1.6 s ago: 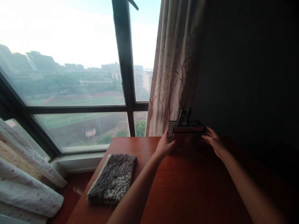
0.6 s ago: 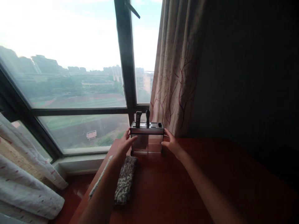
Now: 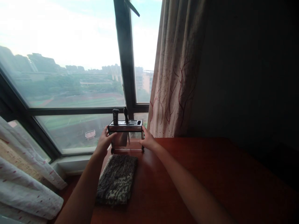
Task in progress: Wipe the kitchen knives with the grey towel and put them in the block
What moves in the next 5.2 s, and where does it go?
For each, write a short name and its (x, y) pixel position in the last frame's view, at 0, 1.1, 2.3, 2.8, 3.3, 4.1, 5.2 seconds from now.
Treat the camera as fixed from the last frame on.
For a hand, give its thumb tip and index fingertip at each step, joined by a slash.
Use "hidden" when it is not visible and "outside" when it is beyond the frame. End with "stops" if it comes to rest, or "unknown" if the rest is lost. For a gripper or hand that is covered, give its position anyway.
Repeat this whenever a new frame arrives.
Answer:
left hand: (117, 132)/(111, 125) (137, 158)/(136, 151) (156, 164)/(157, 168) (157, 164)/(158, 168) (156, 164)/(158, 167) (158, 165)/(158, 168) (157, 163)/(155, 171)
right hand: (140, 141)/(141, 126) (153, 166)/(153, 161) (157, 164)/(156, 168) (157, 163)/(157, 168) (157, 163)/(157, 166) (157, 162)/(156, 167) (156, 163)/(156, 170)

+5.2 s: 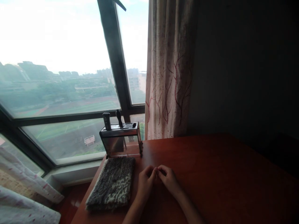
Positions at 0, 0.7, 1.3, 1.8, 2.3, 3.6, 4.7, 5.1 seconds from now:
left hand: (157, 168)/(155, 177) (158, 169)/(156, 177) (159, 170)/(156, 178) (158, 170)/(158, 175) (159, 170)/(159, 173) stops

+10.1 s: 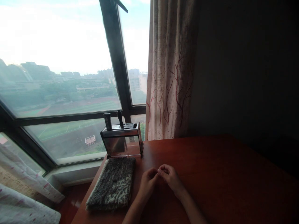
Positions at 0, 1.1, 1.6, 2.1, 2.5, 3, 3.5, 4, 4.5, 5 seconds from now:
right hand: (158, 169)/(160, 173) (158, 168)/(159, 175) (158, 168)/(160, 175) (158, 168)/(160, 174) (158, 169)/(160, 173) (157, 169)/(160, 174) (157, 170)/(157, 177) (157, 170)/(155, 177) (157, 170)/(156, 178) (157, 170)/(154, 176)

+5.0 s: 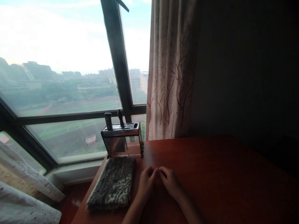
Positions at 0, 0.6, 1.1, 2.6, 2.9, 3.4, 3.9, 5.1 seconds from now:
grey patterned towel: (113, 182) (113, 182) (113, 182) (113, 182) (113, 182) (116, 182) (151, 186) (158, 191)
left hand: (159, 168)/(157, 176) (159, 170)/(157, 175) (161, 170)/(158, 175) (158, 171)/(156, 176) (153, 169)/(154, 167) (115, 181)/(117, 170) (148, 185)/(147, 172) (113, 143)/(105, 134)
right hand: (158, 170)/(155, 176) (157, 172)/(154, 175) (157, 172)/(157, 175) (158, 174)/(155, 176) (158, 170)/(156, 173) (157, 172)/(155, 174) (161, 176)/(157, 168) (136, 143)/(141, 128)

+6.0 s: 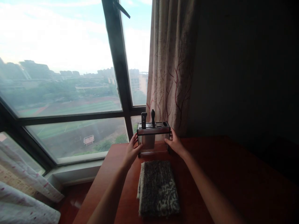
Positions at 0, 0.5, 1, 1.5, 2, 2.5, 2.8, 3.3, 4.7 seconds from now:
grey patterned towel: (158, 189) (158, 188) (157, 189) (158, 190) (161, 184) (161, 184) (161, 184) (161, 185) (170, 183)
black-handled cleaver: (145, 132) (146, 133) (146, 133) (146, 133) (146, 133) (146, 133) (145, 129) (146, 115) (156, 162)
left hand: (144, 144)/(140, 132) (144, 174)/(142, 163) (146, 181)/(144, 167) (147, 179)/(145, 166) (140, 126)/(136, 120) (149, 118)/(148, 118) (147, 113)/(146, 113) (144, 96)/(143, 95) (130, 156)/(130, 157)

